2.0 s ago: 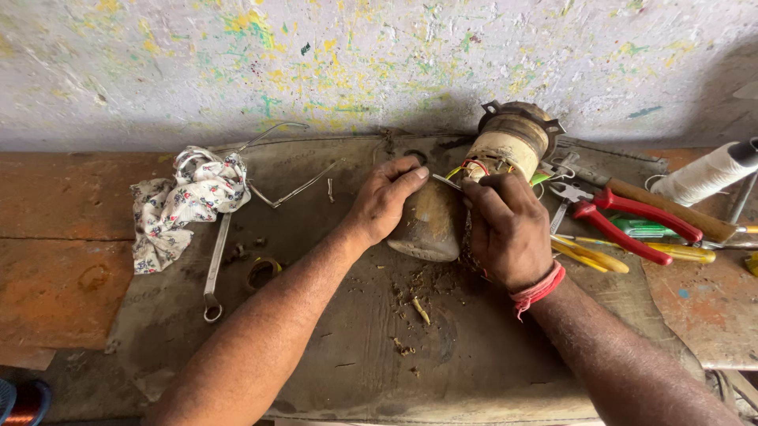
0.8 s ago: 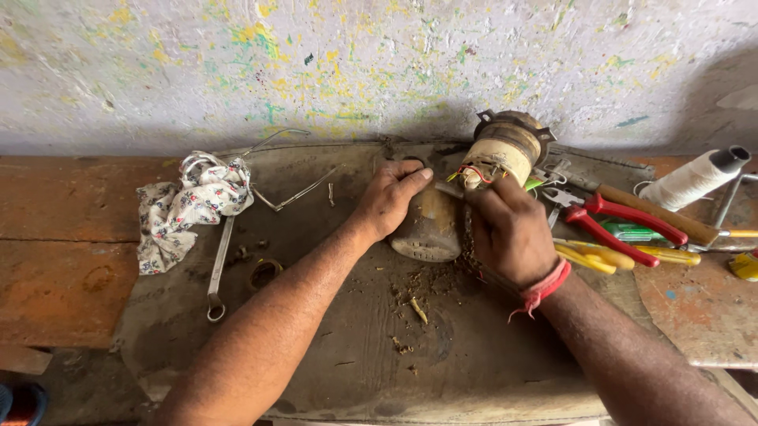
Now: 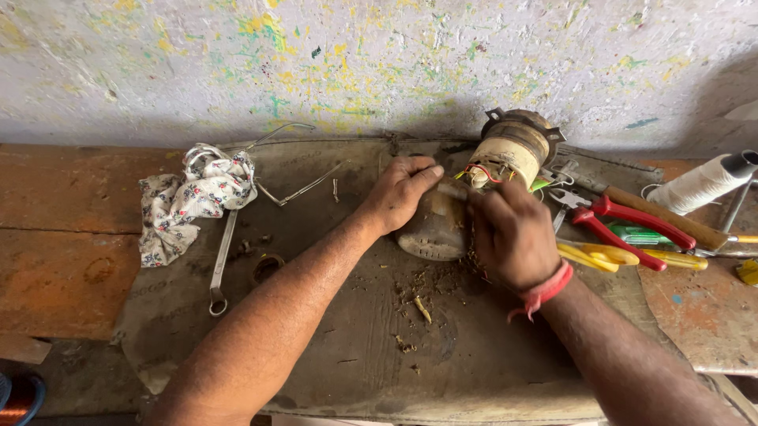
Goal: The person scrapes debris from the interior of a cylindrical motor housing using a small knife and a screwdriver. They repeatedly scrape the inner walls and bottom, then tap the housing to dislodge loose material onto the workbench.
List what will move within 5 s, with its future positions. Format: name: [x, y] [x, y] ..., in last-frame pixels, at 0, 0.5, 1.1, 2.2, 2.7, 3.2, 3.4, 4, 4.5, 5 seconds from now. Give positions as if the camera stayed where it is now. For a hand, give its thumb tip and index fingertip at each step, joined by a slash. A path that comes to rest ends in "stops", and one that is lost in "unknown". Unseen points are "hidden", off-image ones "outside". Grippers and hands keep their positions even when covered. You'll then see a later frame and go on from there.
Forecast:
cylindrical motor housing cup: [435, 224] [436, 225] [436, 223] [435, 220] [435, 224] [435, 223] [435, 222] [433, 222] [441, 228] [451, 245]
yellow-handled scissors: [566, 248] [564, 241] [566, 243] [561, 253] [560, 256] [556, 247] [563, 240] [557, 249] [589, 245] [585, 238]
left hand: [440, 170]/[426, 190] [440, 172]/[437, 189] [438, 169]/[435, 188] [437, 171]/[428, 192] [436, 171]/[430, 191] [437, 168]/[430, 189] [436, 168]/[433, 188] [434, 168]/[435, 189] [458, 226]/[435, 207] [469, 223]/[442, 218]
right hand: [476, 208]/[473, 198] [473, 202]/[470, 192] [476, 201]/[475, 193] [471, 230]/[469, 216] [471, 229]/[468, 216] [469, 213]/[465, 198] [471, 195]/[469, 185] [465, 224]/[463, 213] [505, 206]/[510, 195] [490, 210]/[496, 200]

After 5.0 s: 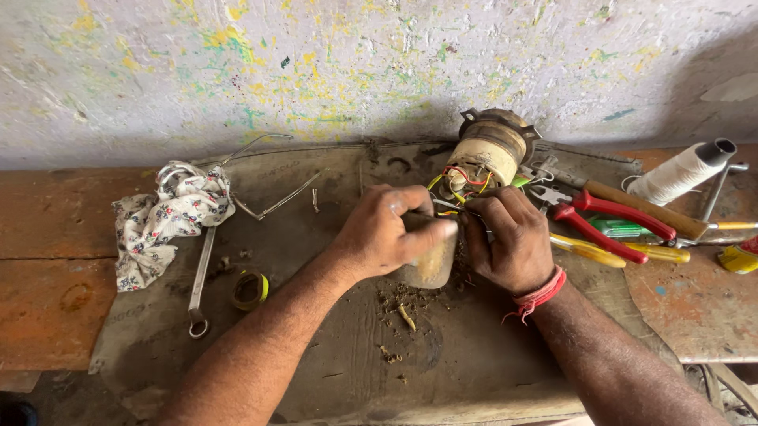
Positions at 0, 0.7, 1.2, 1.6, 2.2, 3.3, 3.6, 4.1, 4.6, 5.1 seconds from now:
cylindrical motor housing cup: [431, 252] [414, 241] [394, 248] [394, 248] [378, 235] [400, 211] [410, 214] stops
yellow-handled scissors: [559, 241] [568, 241] [552, 235] [554, 236] [525, 249] [545, 253] [621, 297] [563, 256] [554, 233] [570, 218]
left hand: [445, 231]/[419, 226] [419, 190]/[395, 213] [350, 164]/[353, 164] [375, 186]/[374, 179] [355, 165]/[368, 183] [409, 254]/[386, 159] [429, 259]/[389, 175] [433, 255]/[386, 170] [435, 254]/[371, 157] [431, 254]/[373, 161]
right hand: [466, 216]/[471, 206] [460, 219]/[487, 220] [457, 244]/[485, 250] [465, 252]/[476, 243] [414, 259]/[410, 242] [483, 285]/[475, 265] [505, 249]/[504, 229] [475, 228]/[433, 192] [456, 224]/[440, 189] [478, 220]/[458, 195]

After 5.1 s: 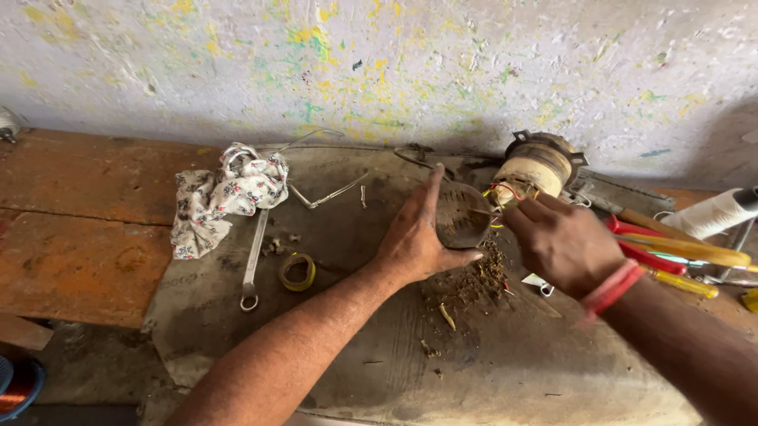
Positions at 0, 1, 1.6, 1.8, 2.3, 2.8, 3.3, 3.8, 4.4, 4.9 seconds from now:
yellow-handled scissors: [622, 239] [643, 215] [614, 201] [644, 221] [642, 225] [645, 218] [627, 211] [621, 210] [636, 230] [642, 224]
left hand: [476, 258]/[434, 165] [480, 255]/[443, 178] stops
right hand: [526, 232]/[509, 207] [525, 219]/[512, 207] [504, 194]/[498, 186] [531, 214]/[509, 208] [521, 221]/[511, 205] [527, 207]/[525, 209] [521, 203]/[518, 197] [513, 205]/[510, 193] [516, 217]/[510, 203] [520, 216]/[521, 205]

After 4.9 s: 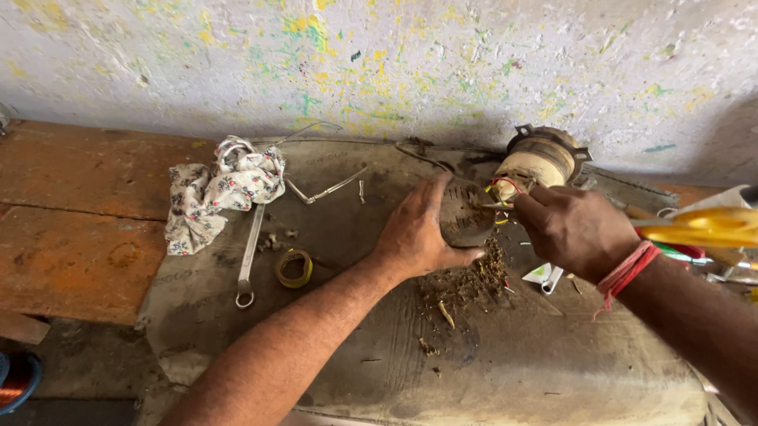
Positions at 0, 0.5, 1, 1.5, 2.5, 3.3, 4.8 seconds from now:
yellow-handled scissors: [643, 227] [643, 238] [633, 225] [623, 217] [623, 227] [630, 261] [323, 198]
left hand: [477, 256]/[442, 173] [476, 258]/[444, 176] [476, 256]/[443, 173] [477, 254]/[444, 174] [475, 255]/[443, 172] [476, 255]/[443, 169] [431, 191]/[418, 188]
right hand: [520, 217]/[521, 205] [523, 219]/[514, 200] [524, 218]/[520, 208] [509, 206]/[508, 195] [509, 209]/[518, 207] [504, 243]/[514, 239] [443, 250]/[485, 169]

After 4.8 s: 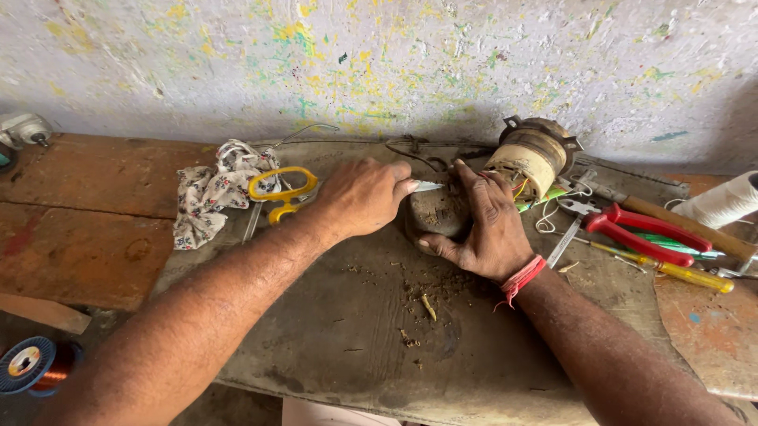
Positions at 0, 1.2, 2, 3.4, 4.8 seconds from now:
yellow-handled scissors: [308, 198] [311, 210] [313, 219] [302, 175] [313, 184]
left hand: [412, 186]/[401, 184] [405, 191]/[403, 189] [398, 206]/[405, 194] [402, 199]/[390, 199] [413, 195]/[410, 184]

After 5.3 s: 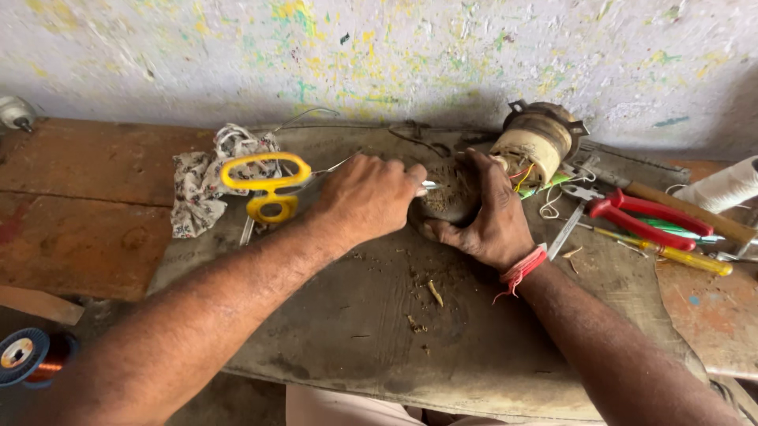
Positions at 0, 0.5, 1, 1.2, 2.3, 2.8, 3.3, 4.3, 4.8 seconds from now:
yellow-handled scissors: [306, 189] [305, 188] [303, 183] [295, 213] [381, 194] [313, 231] stops
yellow-handled screwdriver: [666, 251] [666, 251] [666, 251] [666, 251] [666, 251] [666, 251] [608, 228] [520, 194] [527, 215]
left hand: [404, 187]/[408, 174] [405, 185]/[404, 173] [396, 186]/[404, 173] [399, 201]/[397, 191] [376, 185]/[371, 155] [451, 231]/[410, 148] [460, 242]/[415, 142] [452, 215]/[425, 155] [452, 213]/[426, 155]
right hand: [430, 230]/[472, 152] [431, 230]/[471, 153] [432, 232]/[471, 153] [432, 230]/[472, 152] [593, 209]/[602, 201] [624, 256]/[607, 231] [645, 259]/[637, 243] [480, 201]/[455, 189] [485, 204]/[460, 192]

